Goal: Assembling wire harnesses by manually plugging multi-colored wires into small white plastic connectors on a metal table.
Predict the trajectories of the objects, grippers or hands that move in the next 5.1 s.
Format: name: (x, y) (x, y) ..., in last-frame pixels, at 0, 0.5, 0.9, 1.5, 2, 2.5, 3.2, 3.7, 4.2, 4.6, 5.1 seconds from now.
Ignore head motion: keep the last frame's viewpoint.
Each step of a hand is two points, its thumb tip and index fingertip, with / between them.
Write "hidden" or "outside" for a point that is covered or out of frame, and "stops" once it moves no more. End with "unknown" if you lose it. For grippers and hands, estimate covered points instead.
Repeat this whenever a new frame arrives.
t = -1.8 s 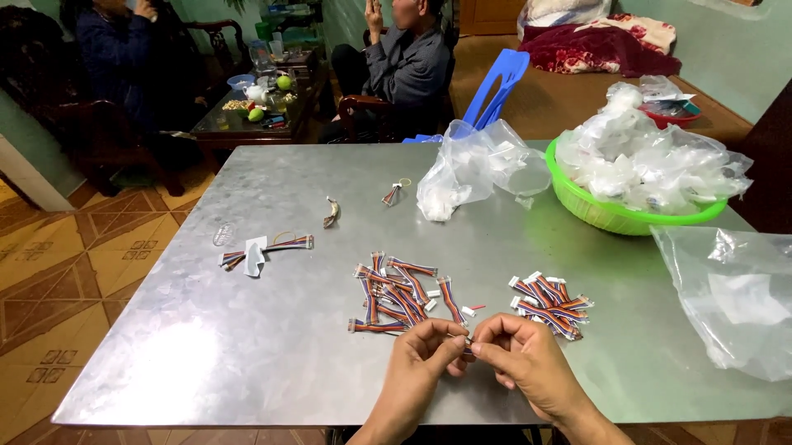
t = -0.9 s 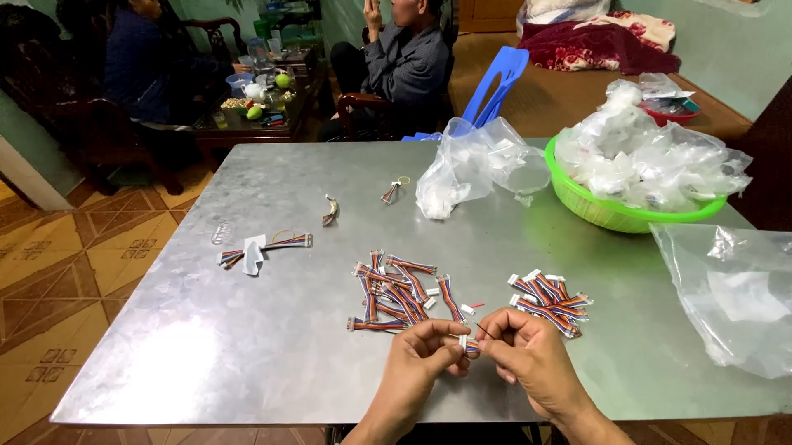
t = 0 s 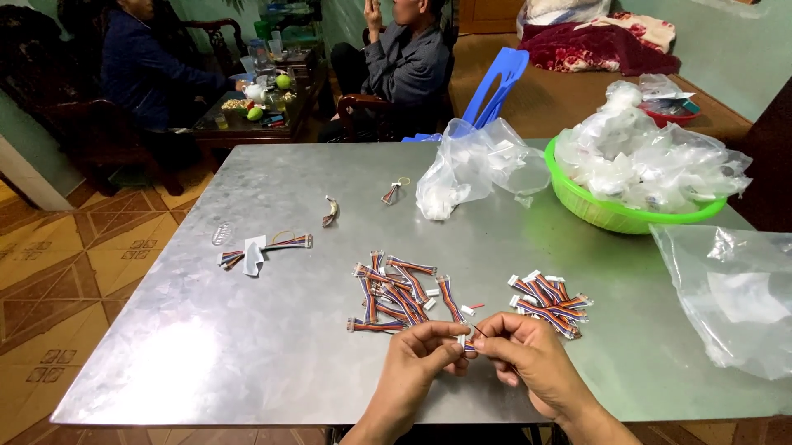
multicolored ribbon wire bundle: (449, 299) (449, 299) (449, 299) (449, 299) (449, 299) (449, 299) (449, 299) (449, 299) (457, 292) (483, 334) (485, 324)
left hand: (461, 345)/(469, 333) (460, 344)/(470, 335) (462, 341)/(467, 334) (462, 344)/(472, 335) (462, 344)/(472, 333) (463, 344)/(472, 334) (452, 340)/(453, 320) (430, 331)/(425, 341) (429, 335)/(429, 313) (463, 348)/(462, 348) (472, 354)/(470, 356)
right hand: (476, 343)/(479, 347) (472, 343)/(477, 348) (474, 343)/(479, 348) (482, 348)/(490, 353) (478, 347)/(487, 352) (474, 342)/(482, 348) (479, 337)/(485, 342) (486, 301)/(483, 304) (456, 288)/(461, 305) (479, 328)/(479, 346) (471, 325)/(482, 338)

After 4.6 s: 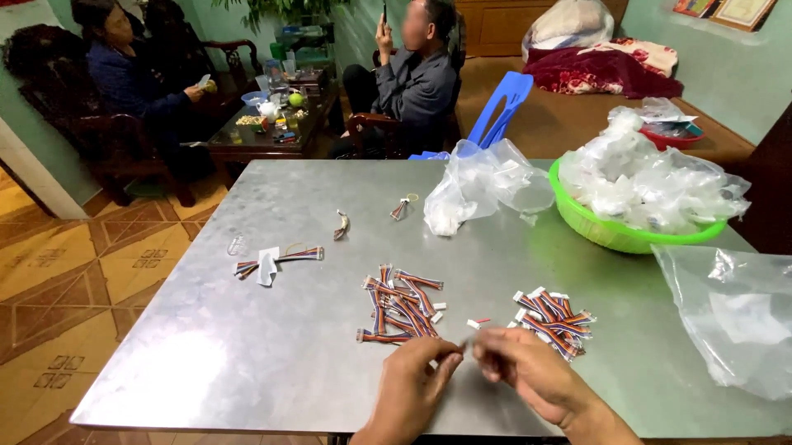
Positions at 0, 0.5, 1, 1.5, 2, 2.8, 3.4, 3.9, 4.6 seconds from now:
multicolored ribbon wire bundle: (478, 345) (479, 335) (468, 329) (470, 335) (477, 342) (466, 328) (483, 329) (486, 339) (504, 327)
small white plastic connector: (473, 324) (473, 324) (473, 324) (473, 324) (473, 324) (473, 324) (473, 324) (443, 341) hidden
left hand: (459, 359)/(458, 358) (468, 364)/(466, 366) (462, 354)/(461, 370) (472, 365)/(466, 378) (478, 371)/(471, 382) (462, 354)/(458, 362) (467, 360)/(467, 365) (435, 363)/(440, 327) (450, 362)/(447, 356)
right hand: (475, 338)/(476, 356) (467, 336)/(478, 348) (457, 347)/(461, 359) (459, 347)/(484, 361) (470, 333)/(489, 346) (457, 343)/(477, 356) (470, 326)/(471, 332) (476, 333)/(468, 332) (490, 322)/(492, 324)

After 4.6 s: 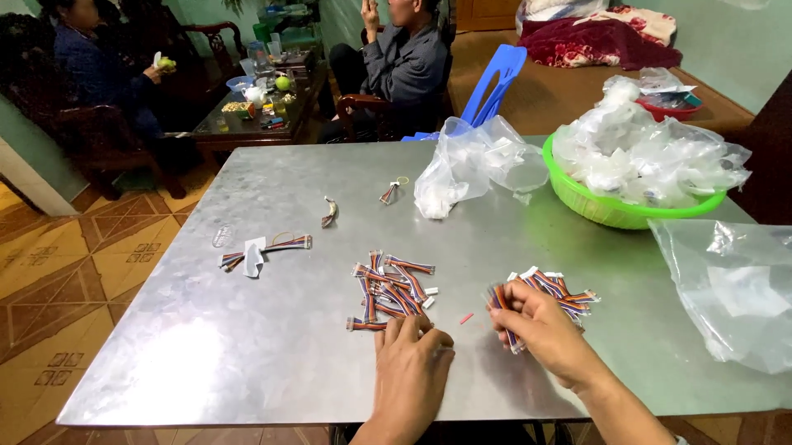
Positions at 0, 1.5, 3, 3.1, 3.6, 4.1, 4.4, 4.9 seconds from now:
multicolored ribbon wire bundle: (506, 318) (489, 333) (477, 338) stops
small white plastic connector: hidden (447, 328) (445, 334) (445, 334) (456, 338) (459, 339) (452, 335) (452, 334)
left hand: (450, 352)/(447, 347) (446, 334)/(450, 313) (453, 342)/(450, 327) (452, 343)/(450, 327) (454, 335)/(452, 340) (458, 338)/(455, 341) (456, 345)/(457, 324) (455, 343)/(457, 323)
right hand: (491, 313)/(493, 314) (467, 338)/(466, 340) (460, 344)/(461, 347) (461, 341)/(462, 344) (463, 337)/(466, 339) (466, 338)/(469, 337) (471, 341)/(476, 339) (465, 337)/(467, 340)

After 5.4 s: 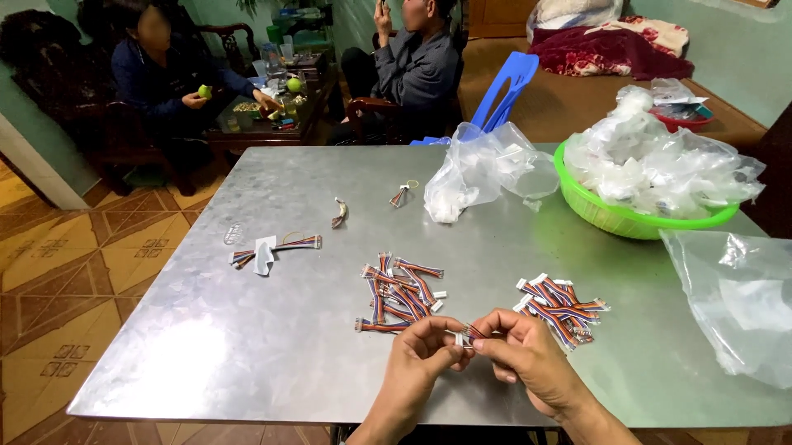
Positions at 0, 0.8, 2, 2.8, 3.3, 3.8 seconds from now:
right hand: (474, 342)/(473, 343) (478, 339)/(481, 339) (476, 345)/(487, 348) (472, 345)/(480, 350) (473, 343)/(477, 341) (483, 342)/(494, 346)

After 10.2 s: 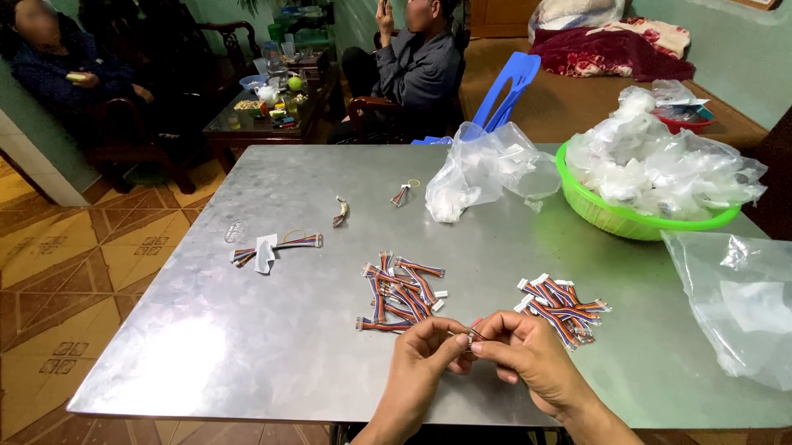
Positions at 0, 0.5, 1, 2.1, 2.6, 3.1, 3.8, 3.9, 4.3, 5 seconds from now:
right hand: (473, 347)/(478, 346) (484, 341)/(494, 345) (480, 344)/(490, 349) (473, 341)/(477, 342) (486, 340)/(495, 346) (483, 344)/(490, 349) (477, 344)/(483, 347) (474, 346)/(478, 347) (481, 343)/(484, 349) (484, 344)/(492, 350)

